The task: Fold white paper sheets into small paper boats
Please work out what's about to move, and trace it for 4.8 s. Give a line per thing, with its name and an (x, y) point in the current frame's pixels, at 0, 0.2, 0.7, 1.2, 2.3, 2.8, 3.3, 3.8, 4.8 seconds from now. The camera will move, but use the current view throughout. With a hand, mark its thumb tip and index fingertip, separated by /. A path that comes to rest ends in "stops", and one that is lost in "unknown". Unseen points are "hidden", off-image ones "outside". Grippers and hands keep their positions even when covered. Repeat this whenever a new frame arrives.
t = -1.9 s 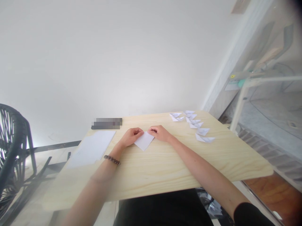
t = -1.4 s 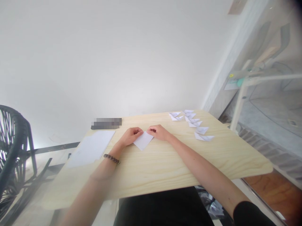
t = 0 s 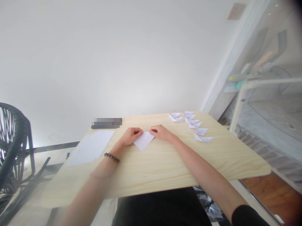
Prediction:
folded white paper: (144, 140) (144, 140) (144, 141) (145, 142) (145, 139) (147, 137) (147, 131) (147, 128) (147, 128)
left hand: (143, 133)/(143, 137) (143, 133)/(144, 136) (144, 133)/(144, 137) (145, 133)/(144, 137) (142, 132)/(144, 134) (141, 133)/(145, 133) (141, 132)/(143, 131) (144, 134)/(148, 132) (144, 134)/(146, 131)
right hand: (152, 132)/(151, 136) (152, 132)/(152, 136) (150, 133)/(150, 136) (150, 133)/(151, 136) (152, 131)/(155, 135) (151, 131)/(150, 127) (147, 140)/(146, 134) (151, 132)/(150, 131) (150, 134)/(148, 133)

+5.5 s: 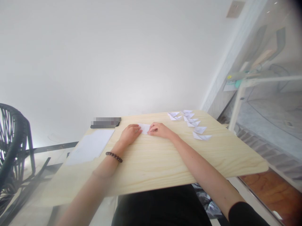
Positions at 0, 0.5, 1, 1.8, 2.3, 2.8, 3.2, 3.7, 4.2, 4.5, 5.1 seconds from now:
left hand: (142, 131)/(141, 129) (142, 131)/(141, 129) (142, 131)/(141, 129) (142, 131)/(143, 130) (144, 131)/(144, 133) (146, 131)/(143, 134) (145, 131)/(144, 133) (145, 133)/(145, 134) (144, 135)/(149, 131) stops
right hand: (150, 134)/(148, 134) (150, 134)/(148, 133) (150, 134)/(148, 133) (150, 131)/(149, 131) (150, 131)/(149, 131) (150, 129)/(151, 130) (150, 128)/(149, 128) (150, 128)/(152, 129) stops

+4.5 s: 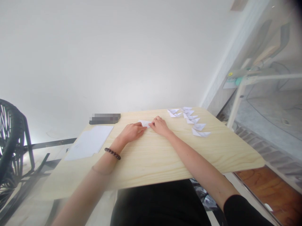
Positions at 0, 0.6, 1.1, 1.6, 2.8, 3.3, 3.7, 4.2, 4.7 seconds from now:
right hand: (149, 124)/(152, 125) (149, 124)/(152, 125) (149, 124)/(153, 124) (149, 125)/(153, 124) (156, 125)/(153, 122) (148, 128)/(152, 121) (148, 128)/(152, 122) (147, 130)/(151, 122) (155, 124)/(154, 120)

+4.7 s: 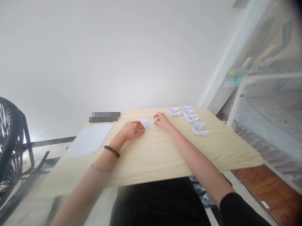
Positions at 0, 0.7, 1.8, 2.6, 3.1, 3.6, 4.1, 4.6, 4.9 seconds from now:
right hand: (155, 123)/(154, 119) (148, 126)/(152, 122) (156, 121)/(153, 119) (150, 126)/(150, 121) (153, 123)/(151, 120) (150, 125)/(149, 124) (146, 129)/(149, 126) stops

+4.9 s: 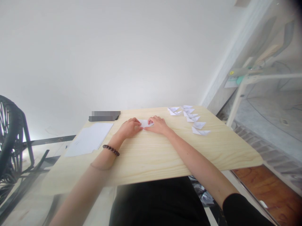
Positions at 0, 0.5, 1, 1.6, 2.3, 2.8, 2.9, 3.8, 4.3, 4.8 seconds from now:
left hand: (142, 128)/(142, 126) (142, 128)/(143, 124) (143, 128)/(145, 124) (141, 126)/(139, 118) (141, 127)/(140, 121) (141, 127)/(141, 119) (140, 126)/(142, 121) (140, 124)/(140, 124) stops
right hand: (145, 129)/(150, 125) (148, 125)/(147, 123) (148, 125)/(146, 123) (148, 125)/(147, 119) (148, 125)/(147, 119) (148, 125)/(145, 119) (148, 125)/(145, 119) (147, 127)/(146, 124) (147, 126)/(148, 125) (148, 125)/(146, 122)

